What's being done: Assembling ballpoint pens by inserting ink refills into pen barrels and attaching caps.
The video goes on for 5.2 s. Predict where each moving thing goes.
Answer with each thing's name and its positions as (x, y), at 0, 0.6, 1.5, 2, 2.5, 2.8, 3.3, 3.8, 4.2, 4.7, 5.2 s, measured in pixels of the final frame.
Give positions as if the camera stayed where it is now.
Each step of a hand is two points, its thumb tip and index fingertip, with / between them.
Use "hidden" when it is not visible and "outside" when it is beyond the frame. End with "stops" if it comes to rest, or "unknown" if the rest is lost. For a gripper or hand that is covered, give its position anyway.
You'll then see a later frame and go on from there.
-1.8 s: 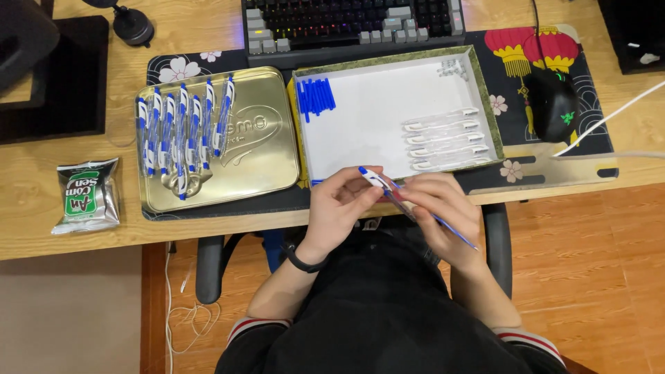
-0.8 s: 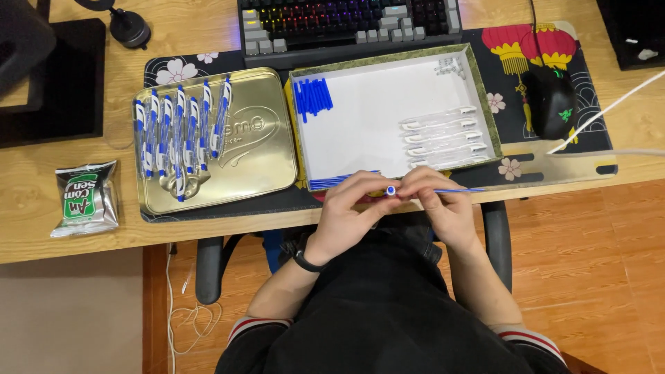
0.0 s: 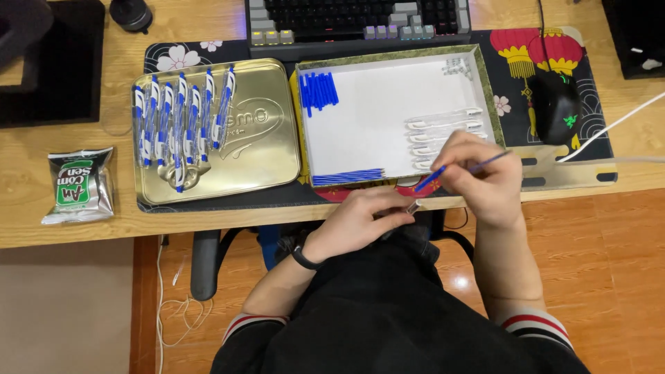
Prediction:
blue ink refill: (480, 164) (318, 93) (363, 112) (441, 110) (450, 89) (402, 103) (464, 51) (481, 41) (473, 37) (488, 29) (477, 47)
clear pen with white clip: (412, 209) (410, 210) (384, 193) (392, 129) (403, 108) (397, 101) (463, 59) (478, 37) (475, 36) (482, 21) (477, 36)
blue pen plunger: (430, 179) (319, 97) (336, 86) stops
blue ink refill: hidden hidden hidden (382, 131) (354, 146) (346, 145) (363, 153) (367, 161) stops
small metal spring: hidden hidden hidden hidden hidden (362, 132) (429, 69) (467, 62) (464, 62) (465, 72) hidden
left hand: (413, 214)/(417, 203) (412, 220)/(421, 204) (387, 194)/(395, 164) (347, 150)/(348, 135) (352, 154)/(352, 147) (348, 151)/(349, 146) (351, 159)/(355, 151) (360, 173)/(352, 172) stops
right hand: (434, 167)/(431, 165) (319, 98)/(312, 92) (355, 122)/(360, 127) (405, 132)/(398, 119) (403, 109)/(400, 98) (384, 110)/(373, 107) (434, 63)/(431, 64) (480, 54)/(498, 68) (476, 49)/(494, 64) (485, 38)/(497, 55) (475, 54)/(483, 79)

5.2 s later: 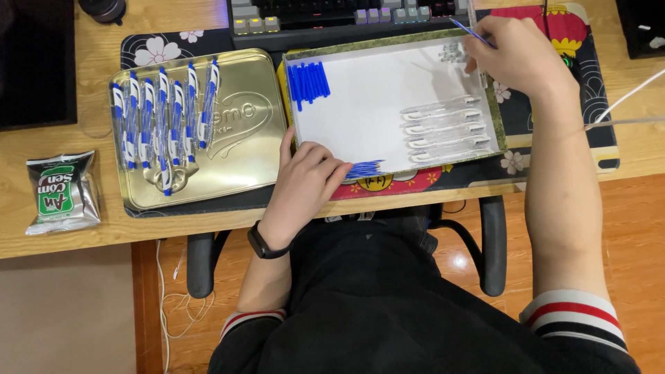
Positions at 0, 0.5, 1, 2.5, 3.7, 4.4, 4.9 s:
blue ink refill: (474, 34) (473, 37) (523, 51) (444, 123) (444, 199) (414, 209) (433, 188)
clear pen with white clip: (474, 23) (446, 45) (503, 65) (450, 137) (451, 143) stops
clear pen with white clip: (206, 114) (206, 114) (206, 114) (208, 122) (332, 181) (362, 180) (376, 199)
blue pen plunger: hidden hidden hidden hidden (279, 172) (339, 179) (366, 200)
left hand: (351, 169)/(343, 169) (350, 169)/(343, 162) (349, 166)/(346, 157) (228, 147)/(210, 134) (312, 174)/(315, 160) (360, 184)/(360, 167) (386, 201)/(381, 185)
right hand: (472, 42)/(481, 69) (460, 58)/(462, 24) (488, 89)/(492, 72) (443, 140)/(441, 136) (405, 197)/(393, 189) (385, 196)/(372, 187) (405, 194)/(383, 200)

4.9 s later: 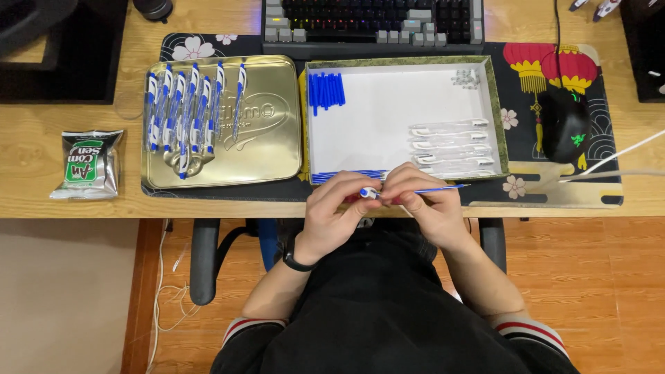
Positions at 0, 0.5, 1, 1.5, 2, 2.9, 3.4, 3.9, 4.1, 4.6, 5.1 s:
blue ink refill: (428, 190) (419, 188) (464, 161) (351, 85) (319, 91) (340, 125) (388, 115) (466, 61) (401, 104) (486, 43) (477, 57)
clear pen with white clip: (374, 195) (380, 195) (388, 200) (395, 216) (388, 212) (333, 166) (349, 128) (431, 71) (388, 94) (480, 35) (475, 46)
blue pen plunger: (365, 193) (389, 190) (413, 178) (352, 89) (326, 98) (342, 89) stops
blue ink refill: hidden hidden hidden hidden hidden hidden (342, 129) (343, 133) (342, 133) (350, 160) (353, 165)
small metal spring: hidden hidden hidden hidden hidden hidden hidden (365, 109) (362, 110) (475, 59) (471, 77)
left hand: (384, 198)/(380, 182) (387, 203)/(383, 186) (391, 210)/(394, 196) (398, 226)/(404, 210) (391, 221)/(398, 205) (315, 159)/(311, 136) (320, 151)/(319, 134) (333, 156)/(338, 150) (333, 154)/(338, 149) (329, 161)/(329, 155) (346, 173)/(340, 167)
right hand: (401, 192)/(381, 198) (387, 190)/(385, 181) (416, 169)/(414, 167) (350, 93)/(344, 84) (323, 96)/(316, 92) (334, 135)/(327, 141) (346, 134)/(336, 122) (427, 57)/(413, 64) (362, 113)/(356, 114) (487, 59)/(510, 70) (484, 70)/(495, 76)

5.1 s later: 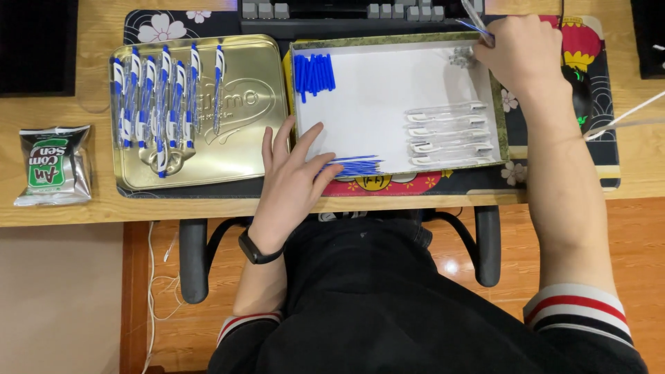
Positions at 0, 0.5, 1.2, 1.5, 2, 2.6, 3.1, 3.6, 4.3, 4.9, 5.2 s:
blue ink refill: (478, 31) (477, 109) (508, 104) (527, 108) (506, 120) (496, 147) (481, 193) (474, 164) (424, 210) (448, 187) (443, 181)
clear pen with white clip: (476, 19) (456, 128) (453, 130) (453, 130) (453, 130) (453, 130) hidden hidden hidden hidden hidden
clear pen with white clip: (193, 82) (193, 82) (193, 82) (193, 82) (204, 96) (204, 93) (405, 181) (382, 172) (367, 167) (378, 176) (381, 186)
blue pen plunger: hidden hidden hidden hidden hidden (212, 52) (445, 179) (407, 158) (366, 154) (372, 178) (379, 188)
left hand: (340, 167)/(333, 160) (337, 167)/(330, 152) (284, 144)/(280, 115) (234, 123)/(200, 95) (216, 125)/(203, 130) (199, 116)/(196, 119) (378, 195)/(392, 177) (378, 186)/(378, 167) (374, 175)/(372, 159) (387, 187)/(379, 168) (387, 195)/(381, 172)
right hand: (485, 46)/(497, 52) (464, 138)/(462, 125) (485, 126)/(492, 120) (505, 120)/(499, 120) (483, 127)/(474, 132) (476, 154)/(466, 155) (423, 182)/(420, 174) (446, 160)/(419, 150) (394, 191)/(384, 177) (408, 180)/(391, 175) (411, 184)/(390, 190)

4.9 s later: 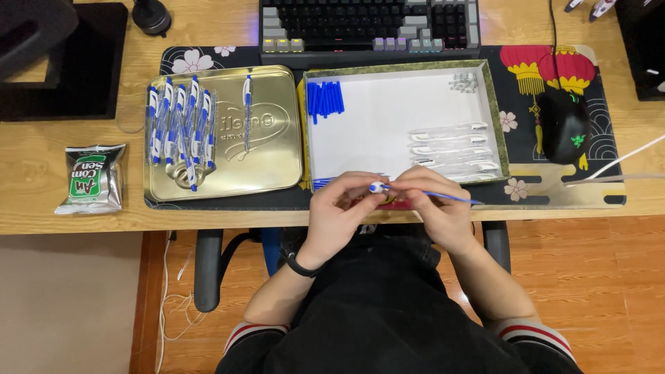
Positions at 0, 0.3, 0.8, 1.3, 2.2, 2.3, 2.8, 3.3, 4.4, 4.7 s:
blue ink refill: (442, 195) (437, 190) (426, 191) (460, 145) (312, 75) (328, 65) (403, 119) (423, 156) (417, 110) (479, 64)
clear pen with white clip: (379, 188) (383, 197) (387, 203) (403, 241) (398, 234) (390, 235) (382, 212) (376, 157) (432, 112) (497, 67)
blue pen plunger: (373, 188) (379, 198) (403, 194) (415, 166) (305, 96) (308, 100) hidden hidden hidden hidden
blue ink refill: hidden hidden hidden hidden hidden hidden hidden (374, 157) (363, 145) (364, 157)
small metal spring: hidden hidden hidden hidden hidden hidden hidden hidden (384, 121) (442, 81)
left hand: (387, 197)/(380, 180) (387, 204)/(382, 184) (395, 211)/(388, 196) (407, 243)/(414, 229) (397, 243)/(411, 227) (398, 236)/(412, 213) (377, 195)/(383, 173) (334, 162)/(330, 150) (349, 165)/(353, 154) (339, 165)/(343, 155)
right hand: (405, 189)/(390, 185) (408, 192)/(390, 199) (391, 197)/(392, 189) (414, 159)/(411, 159) (309, 84)/(300, 82) (327, 75)/(315, 73) (404, 130)/(380, 135) (402, 169)/(386, 150) (392, 123)/(380, 118) (448, 76)/(447, 72)

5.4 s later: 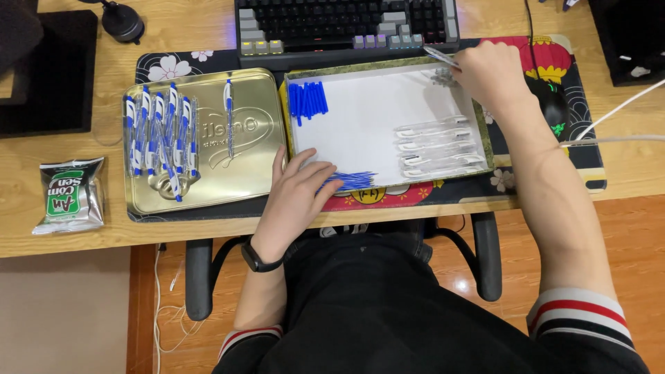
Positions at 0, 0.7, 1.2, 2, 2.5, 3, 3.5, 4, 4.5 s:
blue ink refill: (445, 59) (439, 121) (428, 130) (442, 128) (447, 126) (445, 155) (442, 153) (450, 146) (398, 199)
clear pen with white clip: (443, 56) (432, 121) (434, 137) stops
clear pen with white clip: (229, 117) (229, 117) (229, 117) (233, 112) (205, 124) (219, 136) (225, 130) (333, 168) (346, 176)
clear pen with white clip: (193, 138) (193, 138) (193, 138) (193, 138) (193, 138) (203, 128) (195, 137) stops
left hand: (341, 186)/(335, 169) (335, 179)/(333, 166) (318, 169)/(315, 144) (264, 149)/(258, 134) (227, 148)/(217, 133) (220, 154)/(212, 153) (224, 154)/(217, 136) (335, 177)/(328, 164) (346, 181)/(347, 167)
right hand: (458, 67)/(472, 74) (432, 128)/(427, 122) (434, 145)/(431, 132) (441, 148)/(444, 136) (446, 140)/(446, 136) (439, 163)/(432, 161) (434, 159)/(426, 162) (430, 156)/(418, 157) (370, 192)/(358, 186)

